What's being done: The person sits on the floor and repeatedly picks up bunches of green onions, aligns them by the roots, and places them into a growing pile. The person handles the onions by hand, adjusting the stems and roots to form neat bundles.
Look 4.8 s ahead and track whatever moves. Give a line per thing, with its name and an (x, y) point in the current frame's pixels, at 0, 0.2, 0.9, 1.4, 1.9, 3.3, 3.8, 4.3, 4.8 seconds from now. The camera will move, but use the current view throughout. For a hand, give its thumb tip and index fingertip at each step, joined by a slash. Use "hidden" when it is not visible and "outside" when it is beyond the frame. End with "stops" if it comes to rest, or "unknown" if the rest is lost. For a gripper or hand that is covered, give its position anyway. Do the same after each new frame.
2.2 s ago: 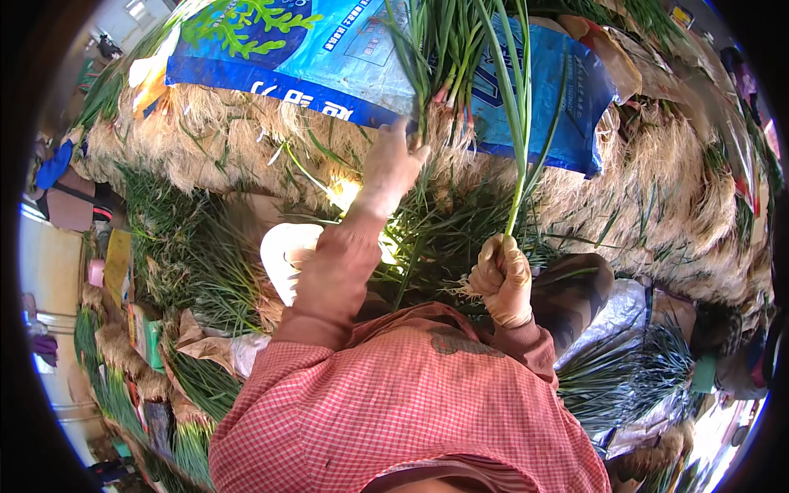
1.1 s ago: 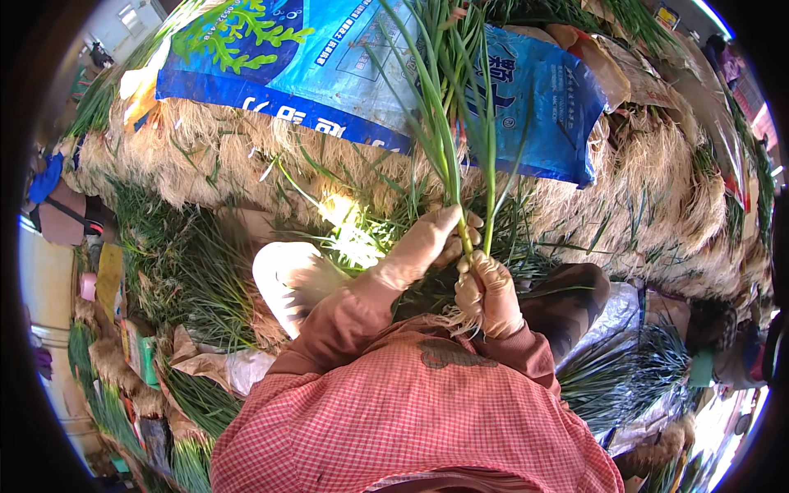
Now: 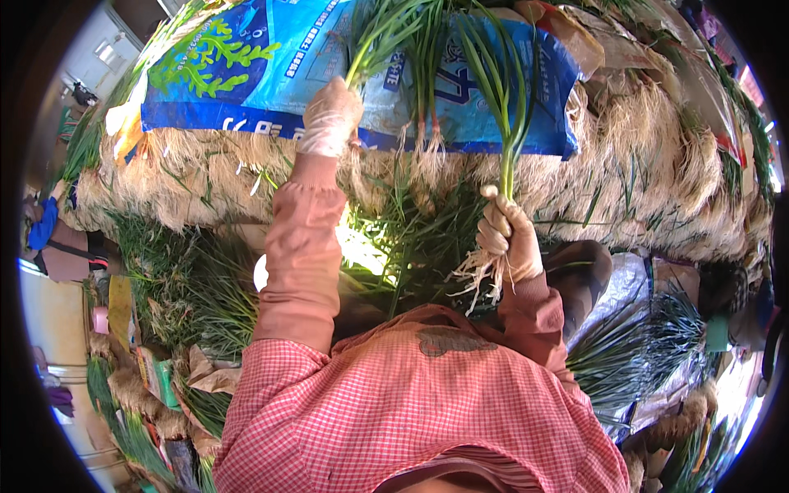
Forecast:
bunch of green onions: (509, 148) (495, 153) (485, 159) (478, 164) (488, 166) (486, 173) (465, 191) (467, 198) (506, 172)
left hand: (352, 84)/(339, 84) (343, 97)/(331, 97) (447, 181)/(442, 169) (458, 168)/(449, 168) (480, 181)/(490, 180) (409, 190)/(406, 192) (416, 226)/(408, 234) (450, 236)/(458, 229) (411, 191)/(416, 179)
right hand: (507, 198)/(488, 198) (489, 199)/(474, 201) (475, 200)/(468, 205) (478, 205)/(468, 219) (504, 207)/(481, 213) (467, 220)/(470, 231) (453, 246)/(448, 249) (474, 236)/(467, 261) (489, 243)/(476, 230)

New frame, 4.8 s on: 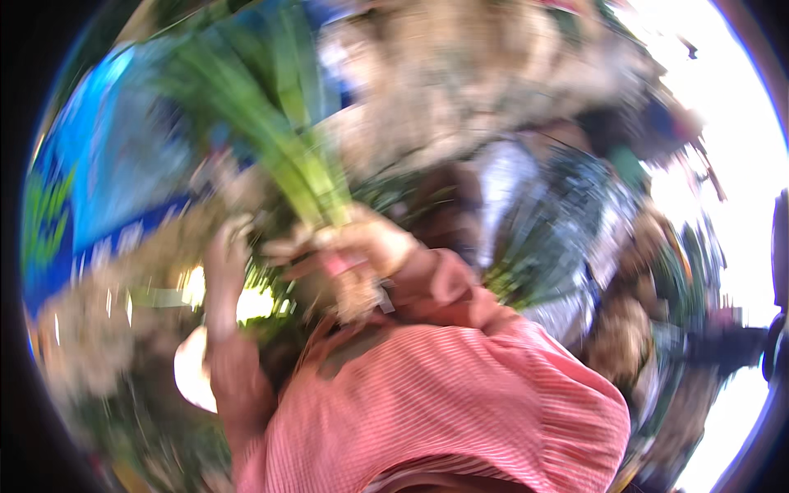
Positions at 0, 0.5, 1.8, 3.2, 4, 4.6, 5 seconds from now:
bunch of green onions: (290, 160) (293, 132) (273, 161) (281, 162) (366, 38) (355, 21) (307, 23)
blue printed sack: (148, 154) (148, 154) (148, 154) (148, 154) (146, 129) hidden outside
left hand: (236, 229)/(236, 214) (280, 269)/(296, 260) (263, 201)/(273, 210) (282, 242)/(286, 247) (204, 189)/(194, 158) unknown
right hand: (313, 239)/(296, 234) (284, 198)/(279, 213) (285, 231)/(288, 236) (291, 235)/(287, 237) (345, 98)/(332, 86) (349, 88)/(335, 84) (320, 87)/(325, 98)

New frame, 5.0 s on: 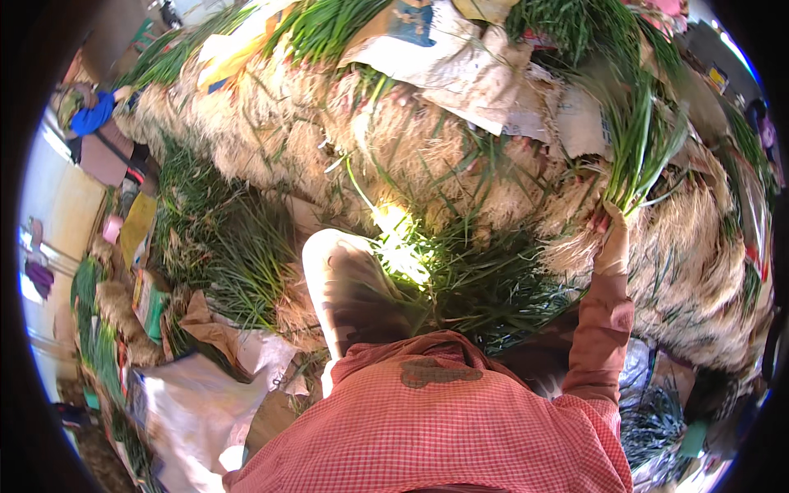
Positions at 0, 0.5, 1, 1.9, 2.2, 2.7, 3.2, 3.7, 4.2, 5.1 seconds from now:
bunch of green onions: (632, 154) (626, 180) (746, 170) (553, 154) (524, 186) (665, 202) (645, 94) (614, 110) (631, 85) (543, 115)
white woven sack: (444, 64) (444, 64) (444, 64) (444, 64) (444, 64) (444, 64) (461, 66) (433, 64) (492, 68) (413, 54)
left hand: (205, 237)/(203, 238) (311, 202)/(307, 197) (329, 192)/(323, 185) (501, 173)/(499, 189) (473, 239)/(476, 250) (474, 255)/(467, 251) (532, 120)/(529, 104) (425, 43)/(425, 59) (584, 68)/(576, 43) (351, 42)/(348, 34)
right hand: (607, 202)/(604, 212) (574, 223)/(578, 209) (722, 169)/(716, 171) (516, 191)/(513, 206) (489, 235)/(478, 235) (649, 265)/(639, 239) (634, 138)/(643, 139) (635, 159)/(640, 154) (619, 36)/(624, 49) (566, 124)/(561, 119)

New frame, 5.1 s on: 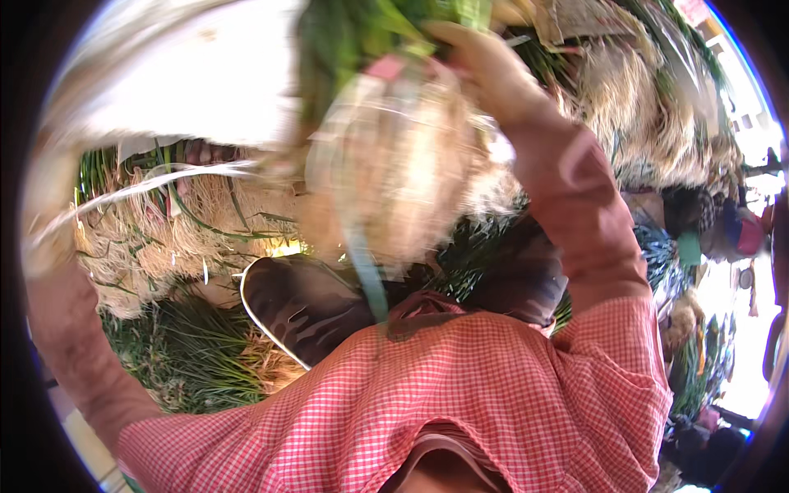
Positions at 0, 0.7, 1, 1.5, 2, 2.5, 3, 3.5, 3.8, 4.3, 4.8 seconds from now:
bunch of green onions: (394, 49) outside (566, 64) (514, 162) (527, 145) (504, 160) (579, 185) (495, 181) (465, 195) (466, 178) (529, 209)
white woven sack: (185, 80) (125, 152) stops
left hand: (111, 135)/(106, 126) (128, 302)/(158, 270) (291, 98)/(286, 88) (392, 213)/(395, 198) (359, 63)/(360, 49) (466, 223)/(452, 218) (434, 234)/(402, 228) (393, 156)/(374, 148) (426, 221)/(422, 211) (424, 200)/(432, 208) (440, 233)/(441, 246)
right hand: (434, 48)/(422, 41) (500, 23)/(500, 42) (559, 104)/(545, 113) (484, 223)/(484, 227) (498, 214)/(492, 218) (467, 257)/(468, 254) (569, 274)/(545, 264) (466, 255)/(461, 258) (449, 276)/(445, 273) (467, 273)/(454, 276) (529, 282)/(517, 285)

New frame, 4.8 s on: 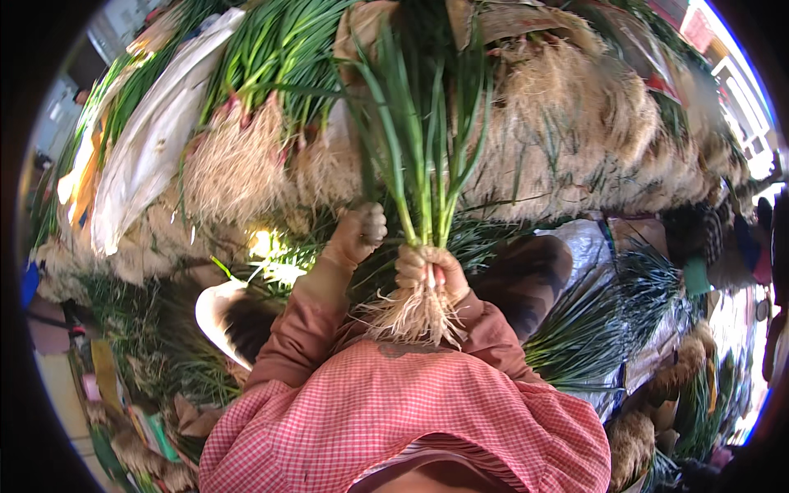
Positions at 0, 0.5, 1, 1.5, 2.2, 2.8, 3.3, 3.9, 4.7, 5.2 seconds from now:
bunch of green onions: (425, 179) (415, 181) (573, 90) (432, 176) (424, 156) (430, 170) (434, 188) (444, 180) (434, 190) (426, 196)
left hand: (383, 227)/(384, 241) (405, 233)/(392, 241) (243, 69)/(229, 78) (398, 220)/(387, 220) (266, 88)/(253, 78) (401, 209)/(397, 206) (385, 199)/(385, 207) (367, 107)/(347, 110) (399, 233)/(400, 230) (391, 201)/(405, 215)
right hand: (432, 250)/(421, 255) (426, 247)/(409, 255) (570, 221)/(544, 176) (403, 245)/(401, 239) (420, 242)/(391, 226) (411, 248)/(404, 240) (446, 267)/(435, 254) (453, 247)/(432, 225) (423, 258)/(413, 249) (434, 262)/(419, 252)

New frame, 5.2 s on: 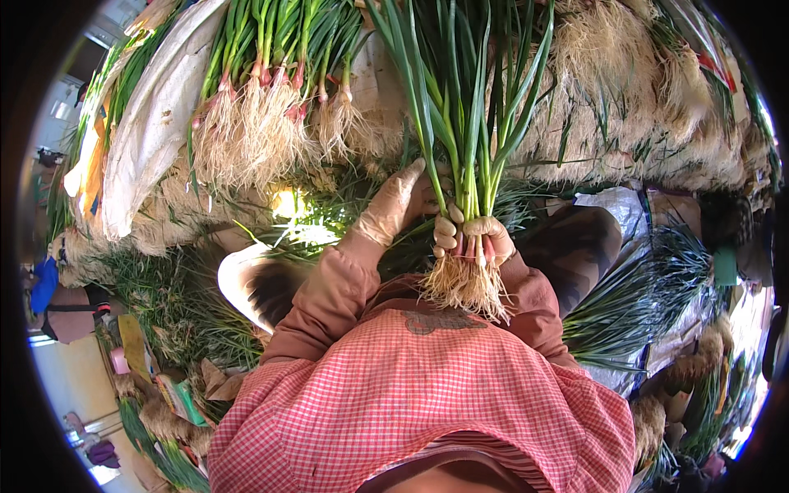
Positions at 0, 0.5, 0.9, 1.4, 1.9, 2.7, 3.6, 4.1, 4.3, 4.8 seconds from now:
bunch of green onions: (469, 154) (473, 153) (466, 156) (468, 161) (473, 158) (478, 103) (431, 126) (445, 123) (443, 127) (461, 124)
left hand: (428, 158)/(443, 173) (409, 181)/(403, 174) (450, 137)/(433, 124) (449, 140)/(451, 148) (434, 172)/(433, 164) (368, 82)/(347, 77) (391, 164)/(401, 178) (383, 142)/(398, 152) (386, 151)/(395, 159) (426, 190)/(428, 204)
right hand: (477, 230)/(460, 217) (471, 227)/(432, 194) (453, 229)/(422, 205) (452, 216)/(435, 219) (482, 217)/(457, 212) (496, 180)/(449, 152) (431, 214)/(427, 220) (444, 208)/(418, 199) (457, 224)/(433, 211) (461, 202)/(423, 185)

